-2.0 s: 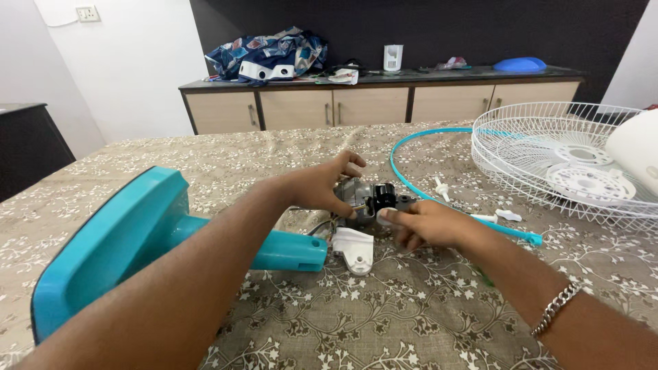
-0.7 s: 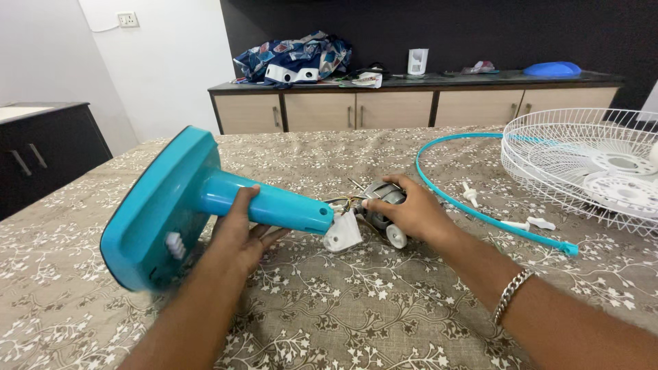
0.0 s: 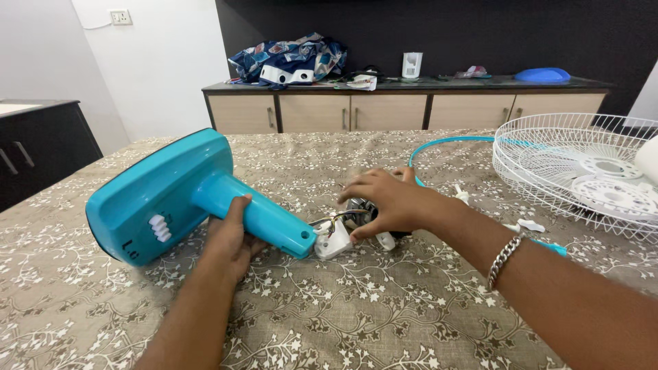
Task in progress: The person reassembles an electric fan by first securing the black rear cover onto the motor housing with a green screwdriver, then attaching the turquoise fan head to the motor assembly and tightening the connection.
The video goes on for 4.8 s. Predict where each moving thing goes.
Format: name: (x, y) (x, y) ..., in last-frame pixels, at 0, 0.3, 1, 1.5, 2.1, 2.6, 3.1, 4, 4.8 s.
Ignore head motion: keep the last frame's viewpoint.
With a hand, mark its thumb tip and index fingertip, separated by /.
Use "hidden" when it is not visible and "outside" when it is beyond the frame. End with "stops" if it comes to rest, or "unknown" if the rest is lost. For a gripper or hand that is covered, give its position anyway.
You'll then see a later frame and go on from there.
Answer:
turquoise fan base with neck: (190, 200) (190, 200) (191, 195) (210, 192) (210, 195) (210, 196) (204, 194) (187, 194) (183, 184)
metal fan motor with white bracket: (370, 218) (369, 223) (382, 222) (381, 220) (390, 213) (394, 213) (390, 211) (385, 218) (369, 216)
left hand: (248, 197)/(238, 199) (248, 197)/(236, 196) (253, 181)/(227, 188) (304, 186)/(290, 185) (319, 194)/(307, 192) (317, 193)/(310, 192) (317, 194)/(310, 192) (286, 196)/(290, 199) (248, 180)/(261, 188)
right hand: (356, 247)/(341, 203) (360, 263)/(330, 211) (346, 231)/(352, 189) (345, 220)/(356, 185) (387, 156)/(388, 157) (387, 241)/(401, 180) (393, 220)/(408, 180) (374, 201)/(378, 211) (363, 204)/(369, 211)

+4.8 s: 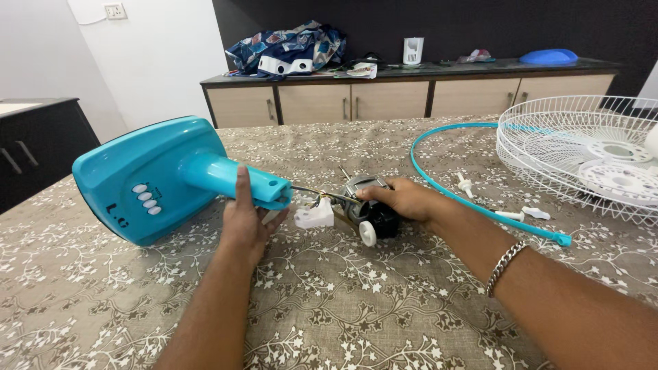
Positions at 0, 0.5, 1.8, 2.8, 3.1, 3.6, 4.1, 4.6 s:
turquoise fan base with neck: (177, 179) (188, 176) (192, 177) (194, 177) (192, 178) (195, 179) (198, 178) (201, 179)
metal fan motor with white bracket: (368, 206) (359, 202) (366, 205) (367, 212) (370, 215) (370, 218) (366, 189) (368, 209)
left hand: (243, 173)/(257, 181) (317, 238)/(285, 190) (296, 206)/(300, 204) (300, 240)/(302, 214) (301, 241)/(301, 215) (301, 240)/(298, 209) (275, 187)/(305, 198) (293, 188)/(316, 197)
right hand: (361, 194)/(367, 200) (350, 191)/(364, 205) (364, 198)/(366, 205) (367, 194)/(368, 200) (355, 209)/(361, 207) (351, 210)/(369, 184) (373, 228)/(353, 164) (385, 237)/(363, 193)

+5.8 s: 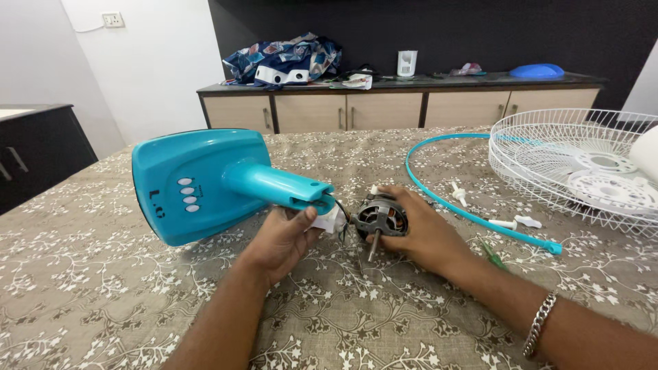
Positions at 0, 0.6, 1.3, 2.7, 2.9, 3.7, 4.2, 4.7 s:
turquoise fan base with neck: (218, 183) (209, 183) (212, 189) (193, 192) (184, 199) (187, 192) (200, 192) (191, 190)
metal fan motor with white bracket: (381, 218) (378, 197) (384, 203) (383, 190) (388, 193) (378, 210) (386, 200) (394, 197)
left hand: (312, 205)/(315, 189) (346, 227)/(312, 192) (335, 224)/(324, 183) (276, 193)/(289, 193) (273, 192)/(284, 196) (270, 189)/(276, 187) (299, 195)/(284, 192) (288, 190)/(278, 189)
right hand: (371, 243)/(382, 189) (377, 180)/(381, 174) (382, 203)/(382, 176) (387, 173)/(393, 172) (402, 177)/(400, 181) (377, 219)/(376, 188) (382, 212)/(388, 177) (385, 206)/(399, 174)

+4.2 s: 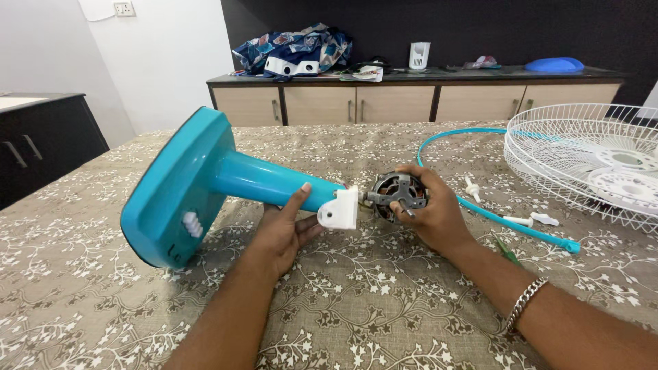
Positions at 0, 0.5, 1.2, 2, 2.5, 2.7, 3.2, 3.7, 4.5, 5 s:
turquoise fan base with neck: (208, 183) (198, 181) (185, 189) (204, 185) (204, 187) (201, 185) (192, 195) (186, 197) stops
left hand: (307, 189)/(292, 185) (296, 183)/(286, 181) (275, 178)/(295, 183) (295, 178)/(304, 187) (320, 189)/(318, 188) (324, 193)/(316, 186) (327, 191)/(320, 185) (320, 194)/(323, 188) (316, 196)/(313, 183) (317, 197)/(315, 186)
right hand: (392, 208)/(399, 173) (395, 202)/(411, 169) (386, 209)/(407, 171) (392, 205)/(413, 169) (385, 212)/(410, 172) (388, 211)/(411, 172) (385, 211)/(408, 172) (386, 216)/(401, 175) (382, 222)/(397, 178) (380, 221)/(397, 179)

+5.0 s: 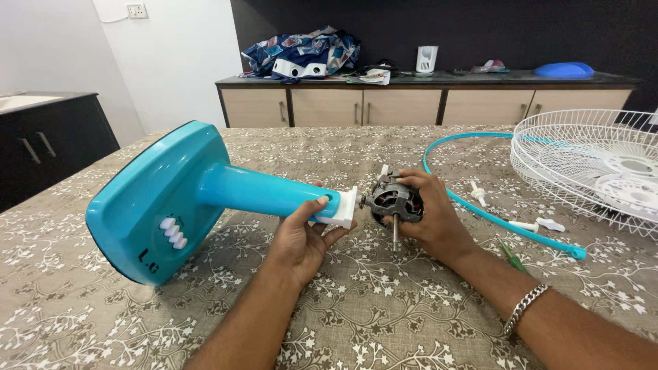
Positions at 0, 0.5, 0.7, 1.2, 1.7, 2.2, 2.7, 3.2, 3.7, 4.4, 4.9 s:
metal fan motor with white bracket: (395, 201) (397, 202) (398, 203) (404, 200) (409, 195) (406, 204) (407, 207) (411, 201) (405, 206) (400, 210) (397, 204)
left hand: (323, 199)/(321, 188) (323, 199)/(322, 188) (322, 199)/(322, 184) (304, 182)/(307, 180) (340, 199)/(325, 190) (320, 186)/(333, 183) (333, 185)/(328, 187) (341, 176)/(337, 182) (333, 178)/(329, 184) (314, 182)/(319, 190) (325, 183)/(331, 195)
right hand: (385, 224)/(402, 182) (384, 221)/(402, 179) (393, 214)/(403, 176) (402, 200)/(407, 180) (414, 195)/(416, 171) (415, 201)/(407, 177) (407, 215)/(410, 179) (411, 209)/(417, 175) (400, 217)/(408, 180) (397, 220)/(401, 187) (391, 221)/(405, 182)

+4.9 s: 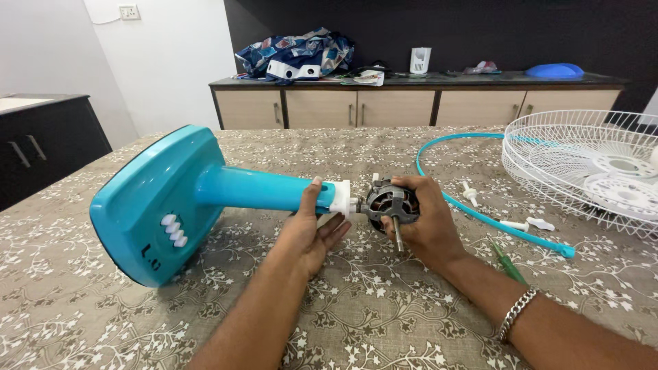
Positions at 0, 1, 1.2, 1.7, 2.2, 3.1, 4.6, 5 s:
turquoise fan base with neck: (192, 197) (176, 196) (179, 196) (183, 199) (188, 199) stops
metal fan motor with white bracket: (391, 205) (376, 221) (374, 226) stops
left hand: (319, 184)/(325, 196) (308, 189)/(321, 198) (308, 190)/(323, 199) (308, 191)/(319, 200) (309, 193)/(323, 203) (328, 205)/(331, 209) (317, 196)/(328, 208) (306, 193)/(327, 206)
right hand: (385, 222)/(398, 183) (370, 243)/(381, 201) (367, 253)/(378, 208) (375, 261)/(379, 206) (399, 204)/(388, 197) (392, 205)/(391, 190) (395, 210)/(391, 196) (386, 227)/(381, 197)

